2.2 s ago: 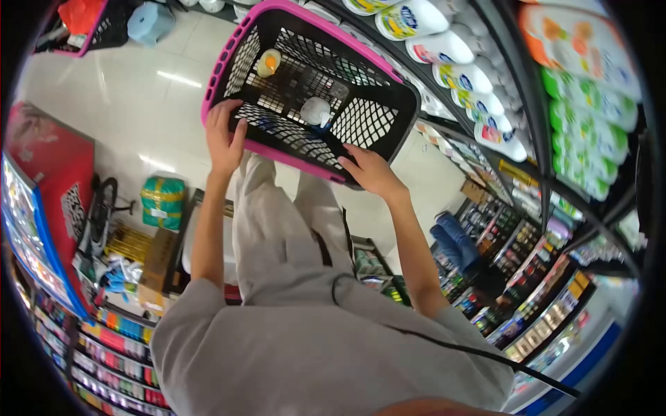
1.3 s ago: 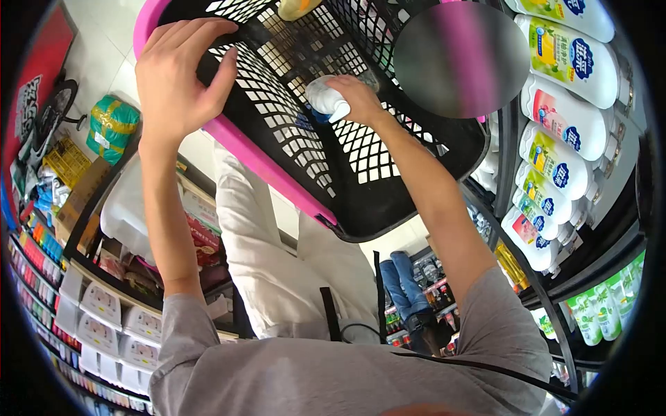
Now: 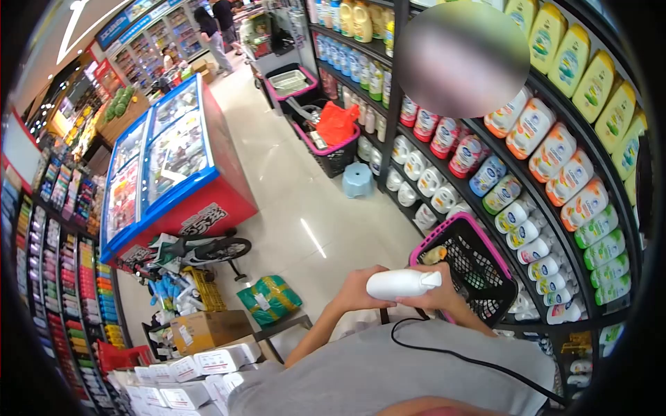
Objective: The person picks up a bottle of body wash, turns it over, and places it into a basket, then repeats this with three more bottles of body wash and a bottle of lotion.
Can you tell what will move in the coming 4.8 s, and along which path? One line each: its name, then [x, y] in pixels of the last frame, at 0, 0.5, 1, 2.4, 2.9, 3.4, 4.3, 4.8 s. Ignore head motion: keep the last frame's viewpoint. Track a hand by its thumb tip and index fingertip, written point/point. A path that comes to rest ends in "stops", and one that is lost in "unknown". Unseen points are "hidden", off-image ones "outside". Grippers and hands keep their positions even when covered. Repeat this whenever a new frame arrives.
white pump bottle with small yellow tag: [401, 284] [359, 215] [361, 157] [401, 315] [475, 379] [531, 401] hidden hidden
left hand: [393, 303]/[390, 274] [366, 245]/[355, 215] [365, 184]/[357, 158] [380, 335]/[399, 297] [445, 389]/[466, 361] [502, 410]/[519, 396] unknown
right hand: [399, 300]/[405, 277] [367, 227]/[350, 201] [370, 159]/[357, 144] [408, 333]/[420, 291] [474, 397]/[488, 360] [521, 414]/[532, 396] unknown

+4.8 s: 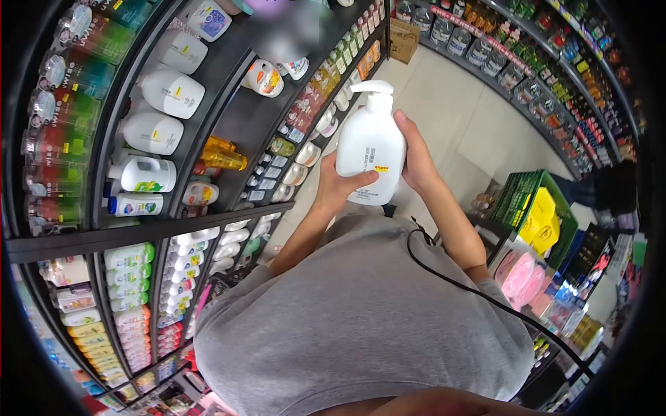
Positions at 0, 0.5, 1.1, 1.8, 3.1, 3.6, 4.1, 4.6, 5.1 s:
white pump bottle with small yellow tag: [370, 151] [262, 57] [203, 52] [207, 47] [200, 48] stops
left hand: [377, 173]/[370, 154] [282, 74]/[277, 67] [231, 62]/[193, 72] [230, 56]/[204, 72] [246, 75]/[228, 82] [312, 200]/[308, 205] [362, 302]/[361, 301] [328, 353]/[329, 352] [290, 376]/[292, 374]
right hand: [393, 113]/[370, 118] [261, 51]/[259, 44] [194, 43]/[192, 39] [223, 51]/[211, 33] [240, 43]/[226, 32] [301, 205]/[298, 205] [360, 306]/[356, 308] [325, 357]/[321, 356] [283, 380]/[283, 378]

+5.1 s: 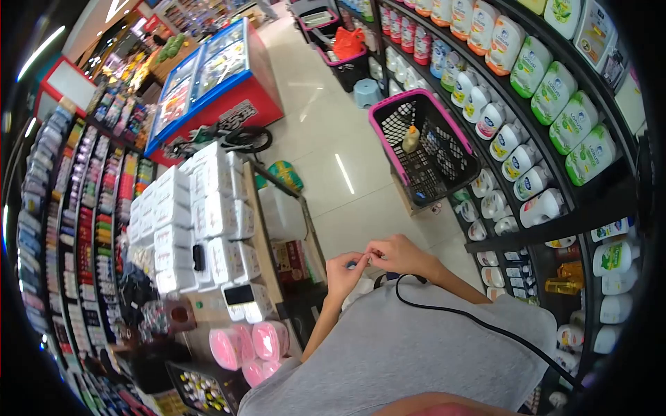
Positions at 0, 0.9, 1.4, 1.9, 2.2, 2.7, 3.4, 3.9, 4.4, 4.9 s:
yellow bottle with orange pump: [411, 138] [411, 138] [411, 138] [411, 138] [411, 138] [410, 118] [315, 66] [282, 52] [288, 32] [306, 15]
left hand: [367, 257]/[366, 256] [320, 121]/[325, 120] [374, 102]/[377, 102] [408, 116]/[411, 117] [404, 120]/[406, 123] [396, 110]/[395, 109] [307, 70]/[315, 69] [269, 48]/[281, 56] [279, 30]/[286, 39] [299, 12]/[303, 18]
right hand: [372, 258]/[372, 254] [370, 166]/[375, 167] [409, 142]/[411, 145] [403, 145]/[408, 148] [401, 137]/[403, 139] [403, 120]/[415, 113] [311, 58]/[315, 55] [280, 42]/[282, 42] [290, 22]/[292, 21] [304, 6]/[312, 4]

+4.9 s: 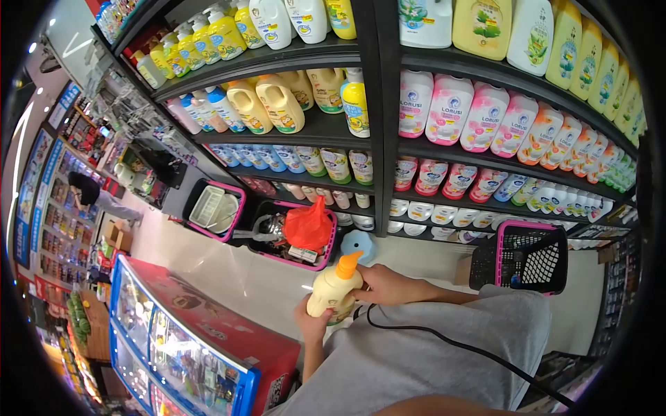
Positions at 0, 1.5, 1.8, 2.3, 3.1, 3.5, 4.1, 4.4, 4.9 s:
yellow bottle with orange pump: [335, 291] [302, 107] [306, 103] [312, 98] [320, 101] stops
left hand: [331, 308]/[321, 295] [312, 147]/[302, 122] [318, 140]/[315, 120] [321, 133]/[316, 110] [332, 280]/[335, 261] [321, 301]/[319, 290] [446, 276]/[447, 270] [491, 274]/[495, 269] [555, 208]/[556, 185]
right hand: [351, 297]/[344, 272] [310, 94]/[321, 93] [312, 96]/[323, 84] [305, 158]/[315, 133] [424, 358]/[429, 356] [409, 388]/[405, 387] [444, 375]/[442, 374] [487, 359]/[488, 358] [542, 262]/[540, 259]

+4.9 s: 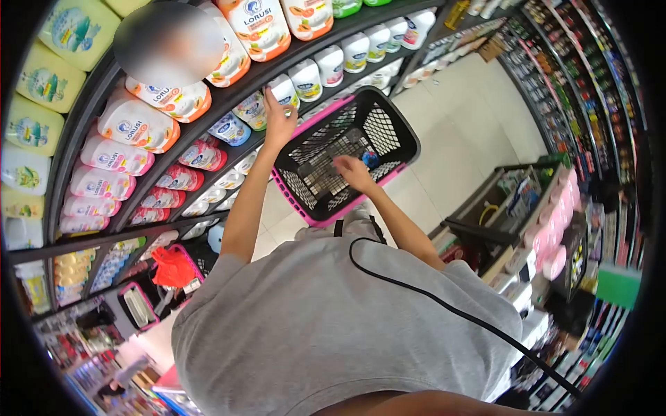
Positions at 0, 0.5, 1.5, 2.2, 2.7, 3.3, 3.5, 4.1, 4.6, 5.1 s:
white bottle with yellow-green label: [283, 94] [285, 100] [358, 177] [345, 172] [343, 170] stops
left hand: [293, 107]/[270, 85] [283, 89]/[270, 86] [348, 191]/[342, 173] [334, 167]/[338, 173] [332, 170]/[336, 176] [311, 270]/[307, 268] [333, 304]/[334, 303] [296, 314]/[296, 310] [264, 253]/[263, 251] [238, 206]/[227, 202]
right hand: [338, 165]/[335, 161] [299, 96]/[282, 104] [348, 165]/[343, 174] [332, 164]/[337, 172] [343, 159]/[349, 159] [372, 159]/[372, 160] [357, 178]/[357, 173] [308, 257]/[305, 254] [270, 224]/[271, 218] [244, 188]/[241, 181]

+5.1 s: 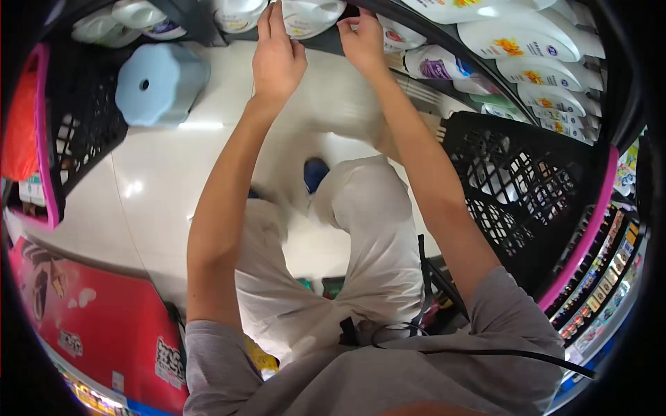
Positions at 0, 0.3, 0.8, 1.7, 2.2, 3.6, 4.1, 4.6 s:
large white handled bottle with cream pump: [310, 17] [313, 9] [310, 27] [299, 80] [301, 100] hidden [596, 315] [537, 208]
left hand: [299, 38]/[283, 3] [304, 14]/outside [302, 47]/[293, 11] [289, 107]/[288, 46] [289, 119]/[287, 76] unknown
right hand: [339, 20]/[349, 4] [331, 3]/outside [325, 42]/[329, 31] [319, 82]/[316, 79] [334, 80]/[330, 85] unknown

